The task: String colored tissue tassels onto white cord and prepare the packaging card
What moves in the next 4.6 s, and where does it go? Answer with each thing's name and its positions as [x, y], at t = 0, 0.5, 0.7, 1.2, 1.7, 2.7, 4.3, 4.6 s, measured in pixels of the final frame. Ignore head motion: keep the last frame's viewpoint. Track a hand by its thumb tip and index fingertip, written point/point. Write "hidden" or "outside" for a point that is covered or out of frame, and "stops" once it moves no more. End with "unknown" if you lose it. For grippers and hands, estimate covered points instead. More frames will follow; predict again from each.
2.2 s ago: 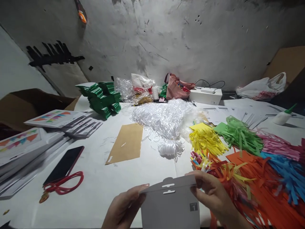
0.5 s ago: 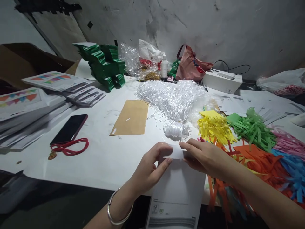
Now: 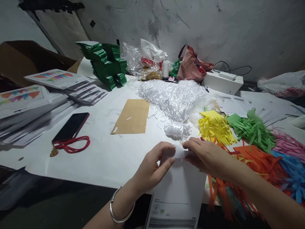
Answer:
white packaging box with bunting picture: [177, 191] [178, 193] [179, 193] [179, 192] [179, 192] [174, 188] [96, 152] [96, 149]
left hand: [173, 158]/[176, 150] [175, 161]/[179, 152] [176, 161]/[180, 152] [175, 161]/[179, 152] [176, 162]/[180, 152] [160, 153]/[163, 160] [113, 129]/[114, 134] [113, 127]/[114, 131]
right hand: [187, 157]/[183, 151] [190, 158]/[189, 155] [191, 159]/[191, 156] [189, 161]/[189, 156] [190, 159]/[196, 157] [186, 168]/[200, 169] [140, 135]/[140, 137] [129, 140]/[128, 134]

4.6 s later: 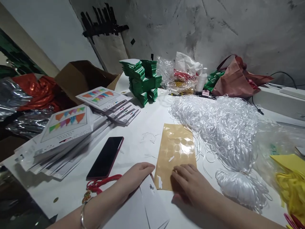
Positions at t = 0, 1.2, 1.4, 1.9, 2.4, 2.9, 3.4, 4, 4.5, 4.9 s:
white packaging box with bunting picture: [139, 212] [144, 225] [144, 227] [143, 227] [143, 228] [143, 227] outside hidden hidden hidden
tan sticker sheet: [176, 156] [178, 164] [178, 164] [177, 164] [176, 163] [176, 164] [179, 159] stops
left hand: [157, 169]/[156, 174] [167, 179]/[161, 190] [167, 176]/[163, 189] [166, 177]/[159, 188] [166, 178]/[160, 188] [165, 179]/[156, 187] [166, 174]/[161, 187] outside unknown
right hand: [174, 191]/[172, 179] [166, 177]/[164, 179] [166, 179]/[165, 179] [169, 178]/[166, 182] [167, 177]/[162, 181] [169, 177]/[167, 183] [181, 175]/[180, 176] unknown

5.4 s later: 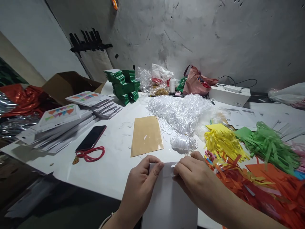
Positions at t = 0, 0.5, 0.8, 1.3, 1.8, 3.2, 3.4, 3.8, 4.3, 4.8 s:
left hand: [163, 162]/[161, 170] [164, 164]/[161, 173] [166, 166]/[164, 175] [169, 164]/[165, 174] [170, 164]/[166, 173] [165, 160]/[161, 170] [165, 160]/[161, 170] stops
right hand: [178, 171]/[178, 182] [172, 178]/[177, 163] [172, 173]/[182, 180] [174, 186]/[185, 180] [177, 184]/[185, 181] [183, 191]/[174, 184] [183, 191]/[174, 185] [183, 192]/[174, 184] [184, 194]/[175, 184] [184, 195]/[175, 186]

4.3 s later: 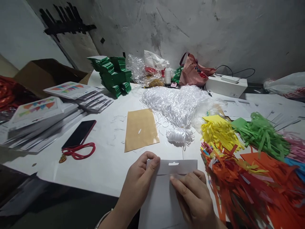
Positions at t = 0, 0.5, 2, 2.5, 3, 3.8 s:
white packaging box with bunting picture: [166, 202] [167, 202] [136, 189] [142, 175] [152, 156] [152, 151]
multicolored tassel garland bundle: [234, 179] [234, 179] [234, 179] [234, 179] [234, 179] [199, 176]
left hand: [161, 156]/[157, 166] [162, 156]/[158, 166] [97, 141]/[94, 147] [56, 154]/[81, 146] [151, 180]/[155, 166] [163, 171]/[170, 161]
right hand: [180, 189]/[171, 180] [181, 190]/[171, 182] [198, 208]/[194, 195] unknown

